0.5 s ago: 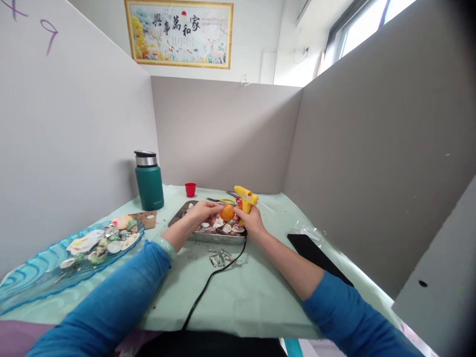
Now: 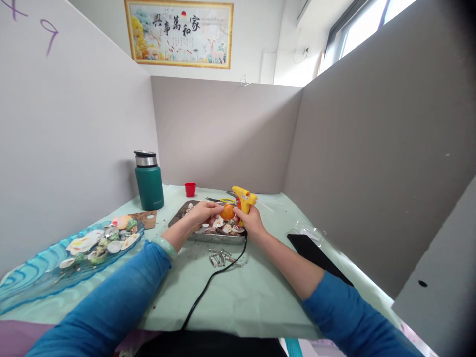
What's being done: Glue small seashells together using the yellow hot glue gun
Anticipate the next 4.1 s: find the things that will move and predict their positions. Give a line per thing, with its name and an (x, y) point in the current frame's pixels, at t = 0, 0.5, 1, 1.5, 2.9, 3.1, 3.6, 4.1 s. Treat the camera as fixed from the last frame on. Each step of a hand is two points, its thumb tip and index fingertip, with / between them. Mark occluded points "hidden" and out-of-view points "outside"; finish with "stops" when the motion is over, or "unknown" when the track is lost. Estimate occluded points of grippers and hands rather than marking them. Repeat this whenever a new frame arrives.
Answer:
left hand: (226, 209)/(220, 215) (225, 207)/(219, 214) (225, 207)/(221, 209) (222, 207)/(221, 210) (231, 226)/(231, 220) (224, 224)/(224, 218) (222, 228)/(222, 222) (226, 228)/(223, 231)

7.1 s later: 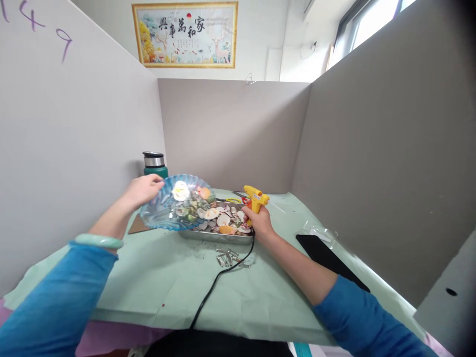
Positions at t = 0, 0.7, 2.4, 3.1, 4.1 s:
yellow hot glue gun: (256, 197) (259, 196) (250, 198) (242, 204) hidden
translucent blue plastic plate: (176, 203) (198, 185) (129, 232) stops
left hand: (164, 185)/(164, 186) (180, 171)/(179, 168) unknown
right hand: (243, 208)/(248, 204) (245, 206)/(250, 202) (241, 210)/(244, 208) (242, 217)/(239, 213) unknown

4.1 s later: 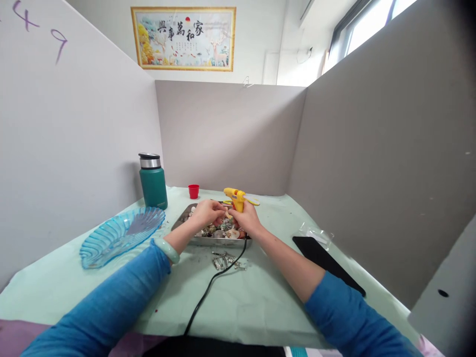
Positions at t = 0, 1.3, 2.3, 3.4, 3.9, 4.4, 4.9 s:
yellow hot glue gun: hidden (235, 208) (241, 202) stops
white seashell: hidden hidden hidden hidden hidden (211, 210) (222, 216)
left hand: (225, 214)/(225, 214) (215, 215)/(215, 217) (227, 221)/(224, 224) (225, 206)/(223, 209) (204, 225)/(208, 217) (218, 210)/(215, 211) (231, 217)/(226, 212)

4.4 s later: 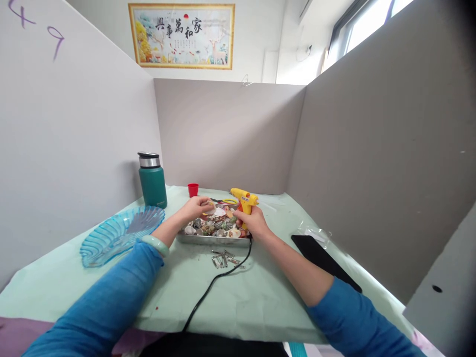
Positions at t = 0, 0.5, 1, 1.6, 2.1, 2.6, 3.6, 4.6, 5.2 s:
white seashell: (209, 209) (221, 215) (222, 213) (223, 213) (211, 202) (218, 209) (221, 210) (209, 203) (208, 203)
left hand: (216, 209)/(214, 210) (229, 216)/(225, 211) (230, 211)/(228, 211) (229, 207)/(228, 210) (218, 201)/(217, 204) unknown
right hand: (234, 212)/(239, 209) (230, 211)/(235, 209) (232, 210)/(235, 210) (232, 209)/(235, 208) (229, 212)/(231, 214) (230, 211)/(233, 209) (231, 212)/(232, 211) (228, 213)/(232, 220) (228, 213)/(232, 219)

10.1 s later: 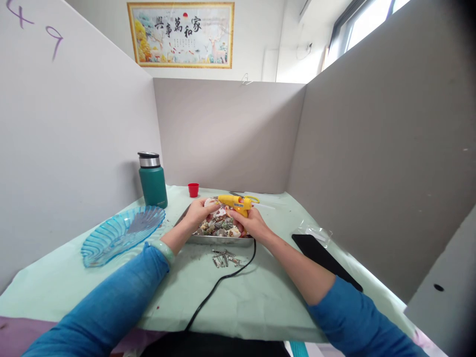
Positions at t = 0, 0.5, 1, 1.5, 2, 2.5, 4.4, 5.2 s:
white seashell: (210, 203) (209, 203) (210, 203) (209, 201) (208, 201) (208, 202) (222, 212) (224, 213)
left hand: (221, 206)/(214, 209) (220, 205)/(215, 208) (221, 206)/(215, 209) (220, 204)/(214, 207) (219, 204)/(213, 207) (220, 204)/(214, 207) (231, 209)/(229, 209) (230, 210)/(231, 209)
right hand: (229, 212)/(235, 220) (228, 213)/(233, 219) (228, 213)/(232, 219) (229, 212)/(233, 218) (229, 212)/(233, 218) (229, 213)/(233, 218) (232, 210)/(232, 208) (234, 209)/(234, 209)

